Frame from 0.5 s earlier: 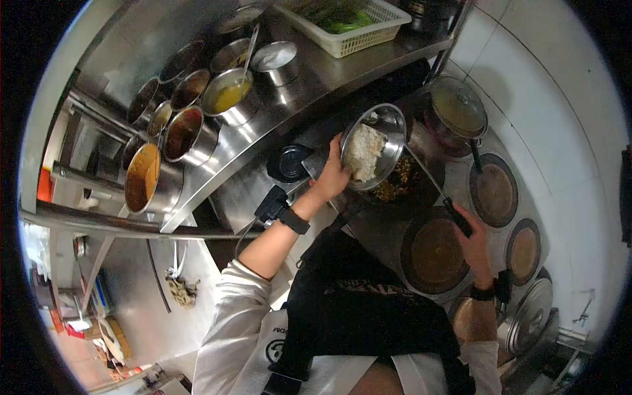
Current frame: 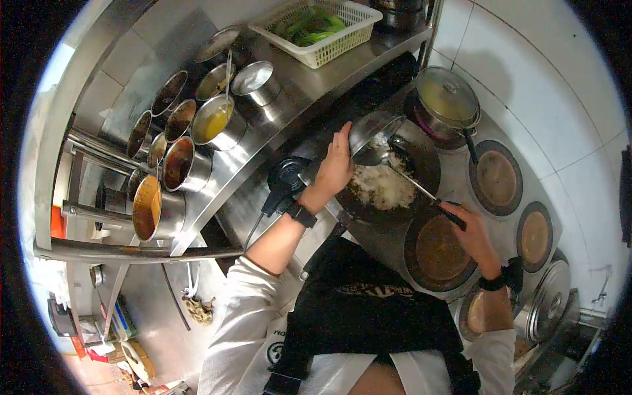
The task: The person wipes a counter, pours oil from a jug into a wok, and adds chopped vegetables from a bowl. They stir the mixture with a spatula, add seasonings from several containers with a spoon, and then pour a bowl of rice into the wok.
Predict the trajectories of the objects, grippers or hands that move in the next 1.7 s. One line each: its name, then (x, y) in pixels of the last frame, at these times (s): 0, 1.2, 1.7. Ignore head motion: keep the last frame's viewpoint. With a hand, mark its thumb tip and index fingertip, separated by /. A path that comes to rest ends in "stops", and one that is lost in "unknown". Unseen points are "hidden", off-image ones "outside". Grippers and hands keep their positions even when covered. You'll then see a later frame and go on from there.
stainless steel bowl: (374, 132) (365, 157) (377, 154)
left hand: (347, 160)/(348, 124) (347, 192)/(350, 183) (346, 185)/(341, 149)
right hand: (455, 225)/(446, 204) (386, 137)/(389, 118) (375, 151)/(366, 140)

